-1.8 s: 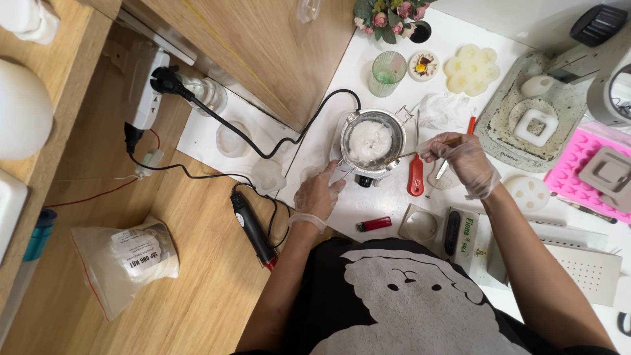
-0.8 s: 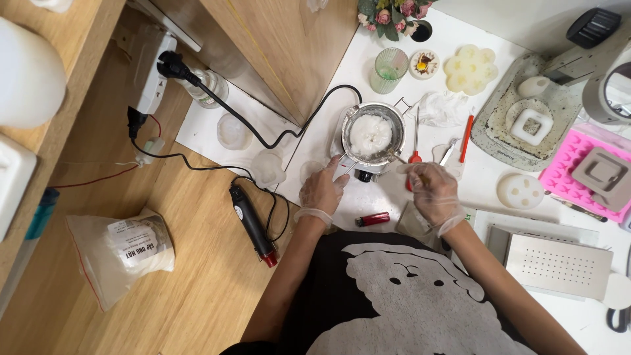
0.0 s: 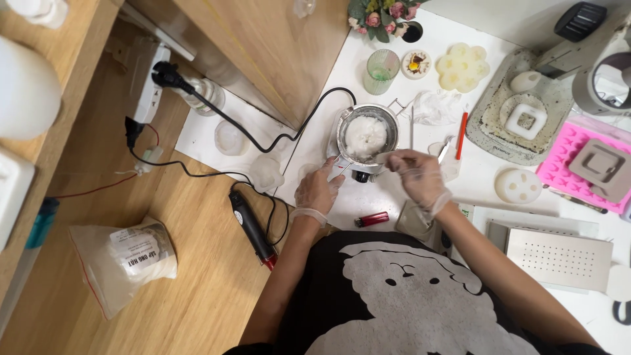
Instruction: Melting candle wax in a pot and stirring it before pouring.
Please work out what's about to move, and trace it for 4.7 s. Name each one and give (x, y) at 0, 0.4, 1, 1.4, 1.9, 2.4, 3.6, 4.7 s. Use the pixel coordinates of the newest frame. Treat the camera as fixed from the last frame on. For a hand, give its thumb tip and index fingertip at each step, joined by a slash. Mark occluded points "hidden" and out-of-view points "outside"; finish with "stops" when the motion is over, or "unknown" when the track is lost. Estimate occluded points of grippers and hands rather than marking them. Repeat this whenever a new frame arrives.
small long-handled metal spoon: (385, 160) (376, 158) (363, 154) (361, 153) (361, 144) hidden (391, 128) (385, 146)
right hand: (393, 160)/(386, 159) (384, 156)/(378, 153) (369, 148)/(363, 147) (371, 150)/(366, 149) (367, 139)/(362, 141) (364, 130)/(360, 133) (398, 129)/(396, 127) (390, 138)/(386, 140)

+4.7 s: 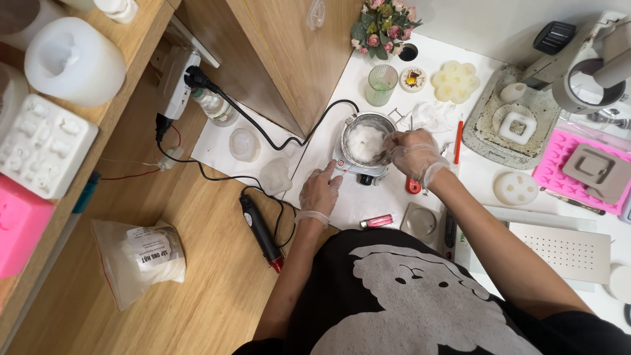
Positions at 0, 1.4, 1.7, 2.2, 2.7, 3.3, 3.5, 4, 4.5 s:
small long-handled metal spoon: (385, 150) (390, 139) (374, 132) (381, 139) (380, 134) (391, 133) stops
left hand: (340, 178)/(333, 162) (339, 178)/(334, 162) (339, 178)/(334, 162) (340, 178)/(334, 164) (339, 177)/(323, 162) (322, 167)/(314, 193) (313, 161)/(306, 186) (305, 164)/(299, 187) (306, 234)/(298, 247)
right hand: (390, 142)/(386, 144) (393, 131)/(390, 134) (377, 130)/(372, 129) (386, 138)/(379, 139) (389, 131)/(386, 129) (405, 127)/(399, 128) stops

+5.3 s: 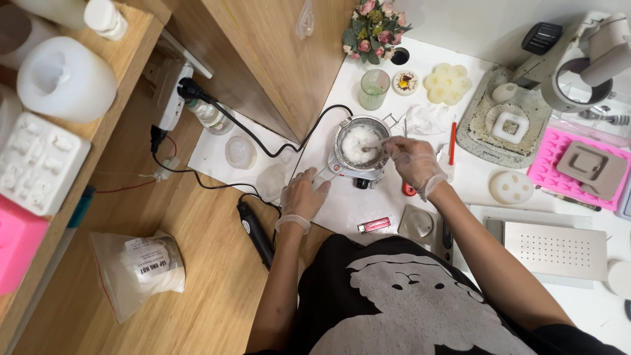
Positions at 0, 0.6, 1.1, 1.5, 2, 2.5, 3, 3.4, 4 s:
steel melting pot with wire handle: (363, 143) (348, 144) (340, 139) (340, 142) (346, 151) (338, 144) (352, 146) stops
small long-handled metal spoon: (379, 147) (373, 149) (365, 148) (376, 131) (383, 147) stops
left hand: (328, 184)/(312, 170) (321, 168)/(323, 182) (322, 173)/(318, 190) (326, 180)/(321, 196) (341, 190)/(338, 207) (336, 175)/(335, 190) (324, 179)/(323, 184) (249, 235)/(246, 232) (238, 177)/(221, 162)
right hand: (388, 145)/(385, 145) (373, 154)/(372, 147) (378, 144)/(385, 148) (394, 128)/(388, 129) (388, 154)/(403, 133) (604, 268)/(604, 256) (570, 231)/(568, 223) (467, 174)/(463, 168) (437, 199)/(433, 189)

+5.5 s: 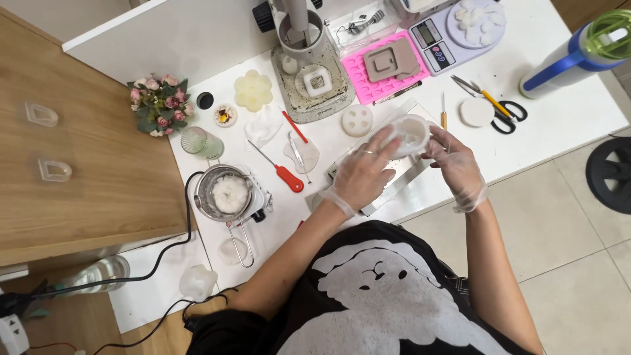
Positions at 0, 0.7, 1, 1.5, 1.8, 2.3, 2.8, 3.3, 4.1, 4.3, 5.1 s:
steel melting pot with wire handle: (223, 192) (223, 192) (223, 192) (244, 181) (261, 160) (328, 109) (365, 94) (387, 88) (399, 85) stops
small long-handled metal spoon: (247, 177) (247, 177) (247, 177) (263, 168) (280, 152) (359, 133) (385, 118) (410, 107) (422, 106) stops
left hand: (392, 173)/(397, 140) (217, 231)/(222, 243) (230, 221)/(251, 230) (254, 214)/(255, 226) (272, 205)/(268, 214) (328, 162)/(322, 174) (363, 148)/(362, 161) (381, 139)/(371, 148) (390, 135)/(377, 141) stops
right hand: (429, 142)/(429, 130) (439, 127)/(441, 113) (316, 170)/(312, 145) (265, 172)/(261, 166) (281, 154)/(275, 146) (367, 154)/(363, 144) (375, 157)/(382, 136) (393, 146)/(403, 132) (404, 139)/(411, 134) stops

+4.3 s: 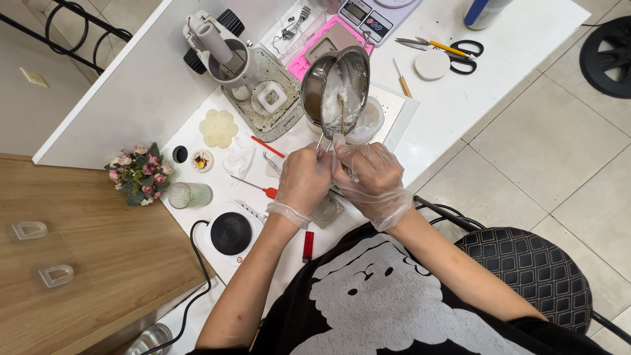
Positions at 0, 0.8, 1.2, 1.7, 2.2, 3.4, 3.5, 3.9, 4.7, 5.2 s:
steel melting pot with wire handle: (335, 91) (339, 91) (340, 90) (342, 91) (345, 91) (346, 89) stops
small long-handled metal spoon: (342, 117) (344, 118) (345, 119) (347, 120) (348, 121) (350, 121) (349, 121) (351, 123) (351, 128) (350, 129)
right hand: (338, 157)/(340, 151) (338, 158)/(339, 150) (339, 160)/(341, 151) (341, 159)/(343, 152) (342, 157)/(344, 152) (341, 158)/(347, 155) stops

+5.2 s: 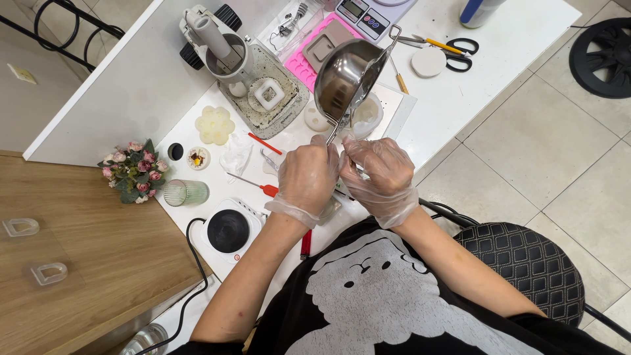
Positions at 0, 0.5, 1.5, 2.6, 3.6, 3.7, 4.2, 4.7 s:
steel melting pot with wire handle: (349, 82) (350, 83) (350, 84) (321, 91) (318, 96) stops
small long-handled metal spoon: (350, 121) (352, 121) (352, 122) (390, 105) (376, 117) (377, 116) stops
left hand: (334, 147)/(322, 157) (335, 148)/(322, 156) (334, 148)/(322, 156) (323, 151)/(319, 164) (325, 156)/(324, 171) stops
right hand: (343, 149)/(350, 147) (346, 150)/(350, 146) (347, 150)/(351, 147) (399, 115)/(397, 109) (394, 120)/(390, 116) (396, 117)/(393, 115) (397, 120)/(391, 117) (406, 116)/(399, 113)

